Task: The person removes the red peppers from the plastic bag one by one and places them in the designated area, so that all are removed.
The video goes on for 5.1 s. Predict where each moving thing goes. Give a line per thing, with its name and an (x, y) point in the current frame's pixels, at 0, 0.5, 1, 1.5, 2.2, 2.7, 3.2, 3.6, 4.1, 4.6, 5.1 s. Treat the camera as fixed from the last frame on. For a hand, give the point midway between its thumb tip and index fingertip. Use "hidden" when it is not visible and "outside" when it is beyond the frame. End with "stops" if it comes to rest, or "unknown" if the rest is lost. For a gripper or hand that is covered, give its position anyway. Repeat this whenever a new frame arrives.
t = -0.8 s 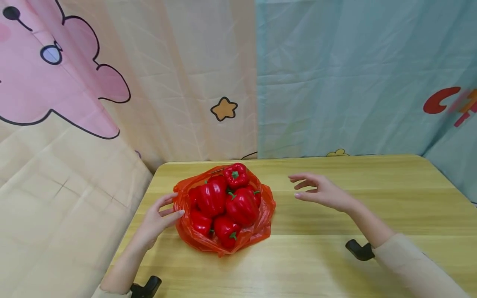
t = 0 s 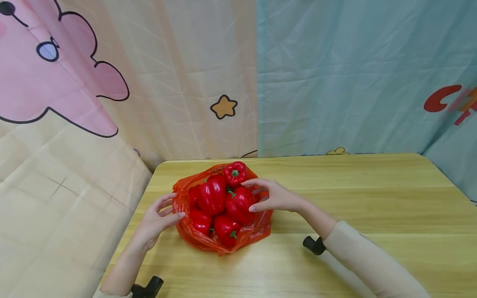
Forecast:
red bell pepper: (241, 204) (240, 206) (243, 198) (267, 177) (286, 173) (291, 176) (292, 176) (288, 169) (284, 166) stops
right hand: (244, 198) (240, 201) (245, 192) (271, 171) (291, 166) (295, 169) (296, 168) (293, 162) (290, 158) (292, 156) (291, 149)

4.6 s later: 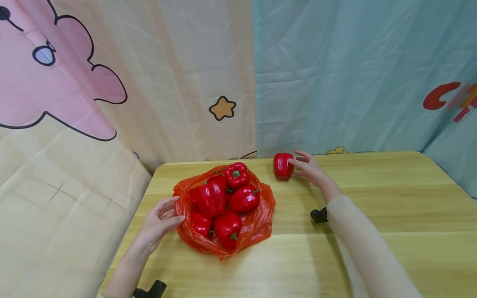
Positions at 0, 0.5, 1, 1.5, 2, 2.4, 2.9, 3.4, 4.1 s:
right hand: (292, 156) (291, 150) (264, 159) (241, 179) (222, 189) (214, 192) (209, 193) stops

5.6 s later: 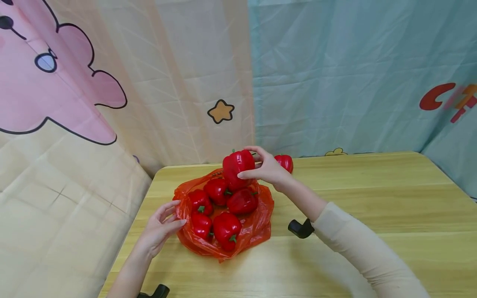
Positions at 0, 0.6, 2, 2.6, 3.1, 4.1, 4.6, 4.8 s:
red bell pepper: (238, 168) (260, 159) (295, 160) (304, 168) (307, 171) (305, 164) stops
right hand: (240, 161) (263, 152) (299, 153) (308, 162) (311, 165) (311, 158) stops

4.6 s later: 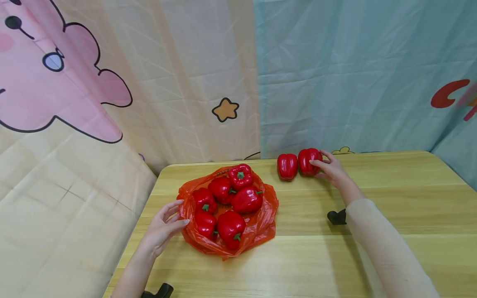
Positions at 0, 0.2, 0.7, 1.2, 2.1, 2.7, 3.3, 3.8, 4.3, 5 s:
right hand: (316, 155) (315, 154) (321, 153) (317, 147) (262, 183) (236, 208) (225, 226) (222, 230) (222, 232) (222, 225)

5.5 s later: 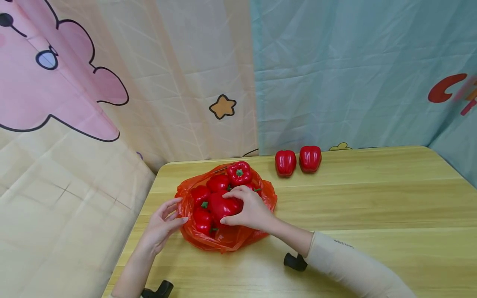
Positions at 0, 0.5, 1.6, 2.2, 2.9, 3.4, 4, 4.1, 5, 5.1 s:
red bell pepper: (225, 209) (229, 196) (276, 166) (314, 161) (336, 165) (340, 169) (340, 166) (340, 166) (339, 156) (338, 156)
right hand: (220, 210) (226, 198) (274, 166) (314, 160) (336, 164) (340, 166) (341, 164) (341, 163) (339, 154) (339, 153)

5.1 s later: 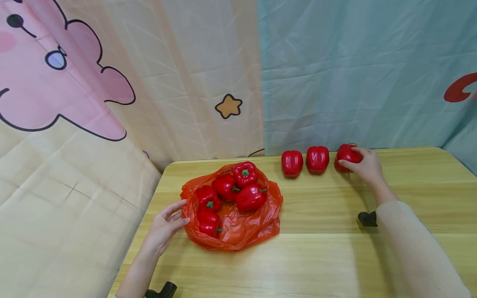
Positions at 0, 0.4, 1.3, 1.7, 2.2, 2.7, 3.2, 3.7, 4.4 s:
right hand: (348, 154) (347, 151) (306, 145) (277, 155) (248, 169) (240, 175) (238, 174) (239, 172) (247, 167)

